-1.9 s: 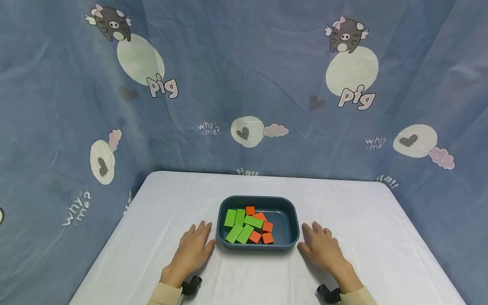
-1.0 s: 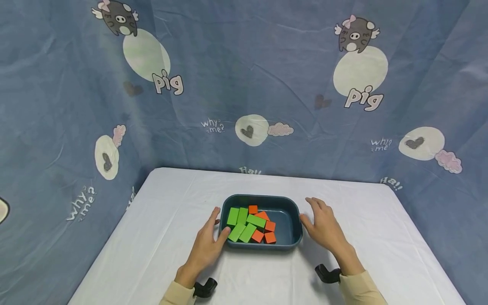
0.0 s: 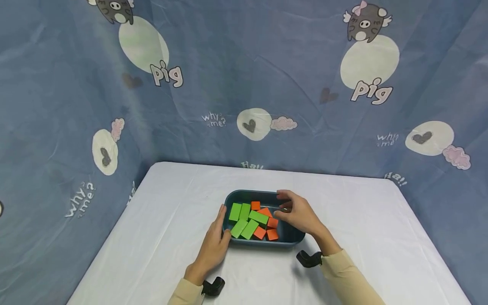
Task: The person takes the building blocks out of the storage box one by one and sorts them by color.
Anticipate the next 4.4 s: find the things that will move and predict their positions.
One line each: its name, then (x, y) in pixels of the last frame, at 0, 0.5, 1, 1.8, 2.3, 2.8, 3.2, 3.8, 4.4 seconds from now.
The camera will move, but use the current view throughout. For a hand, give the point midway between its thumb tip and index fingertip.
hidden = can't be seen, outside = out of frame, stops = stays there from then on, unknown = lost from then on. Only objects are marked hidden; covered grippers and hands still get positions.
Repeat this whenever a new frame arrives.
orange cube block: (273, 223) (273, 223) (273, 225) (274, 223) (277, 218) (280, 213) (293, 206) (312, 209) (307, 211)
right hand: (267, 202) (264, 221) (265, 220) (266, 225) (267, 221) (269, 217) (283, 208) (302, 210) (297, 214)

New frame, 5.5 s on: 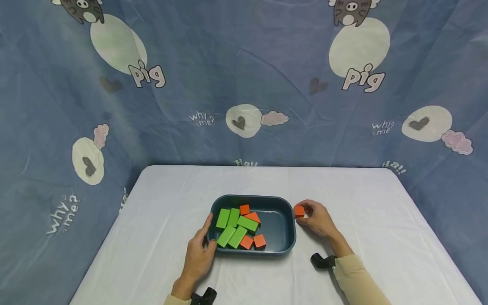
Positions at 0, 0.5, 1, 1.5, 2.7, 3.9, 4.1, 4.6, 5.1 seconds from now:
right hand: (290, 214) (288, 213) (291, 209) (297, 199) (263, 187) (242, 201) (242, 203) (242, 210) (244, 216)

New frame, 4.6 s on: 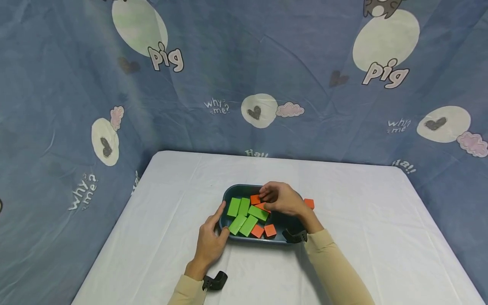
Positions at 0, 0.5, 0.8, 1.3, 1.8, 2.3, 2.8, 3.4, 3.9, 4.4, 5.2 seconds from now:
orange triangular block: (262, 207) (262, 207) (265, 207) (267, 206) (266, 206) (266, 203) (272, 195) (300, 185) (321, 189) (330, 198) (328, 206)
right hand: (254, 200) (256, 206) (258, 211) (261, 208) (259, 207) (259, 206) (262, 197) (287, 186) (306, 190) (317, 197) (315, 206)

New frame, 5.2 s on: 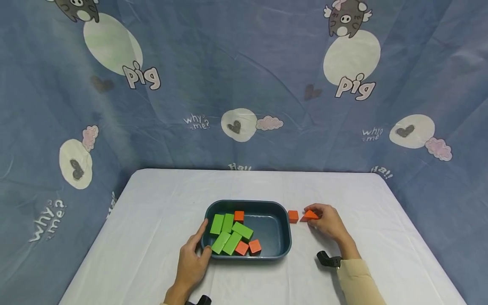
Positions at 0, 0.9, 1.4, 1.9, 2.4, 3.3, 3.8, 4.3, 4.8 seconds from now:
right hand: (299, 216) (303, 210) (307, 204) (308, 195) (295, 187) (267, 182) (252, 185) (241, 192) (234, 204)

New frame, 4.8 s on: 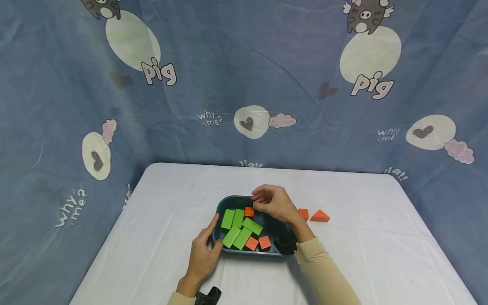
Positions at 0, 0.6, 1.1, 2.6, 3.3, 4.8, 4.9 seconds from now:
orange cube block: (249, 212) (249, 212) (250, 214) (259, 219) (262, 217) (306, 199) (310, 199)
right hand: (246, 200) (242, 210) (245, 213) (251, 222) (253, 220) (294, 201) (298, 200)

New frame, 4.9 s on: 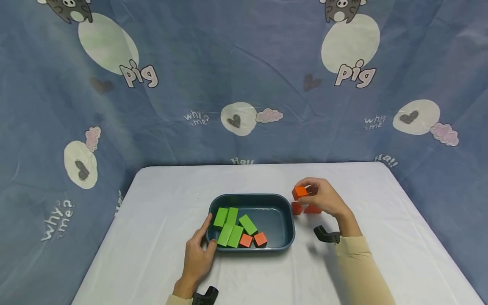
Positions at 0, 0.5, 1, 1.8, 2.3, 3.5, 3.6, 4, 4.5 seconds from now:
orange cube block: (300, 192) (316, 193) (329, 198) (335, 203) (333, 206) stops
right hand: (289, 195) (305, 195) (318, 198) (325, 203) (323, 207) (327, 205) (328, 203) (322, 193) (308, 187)

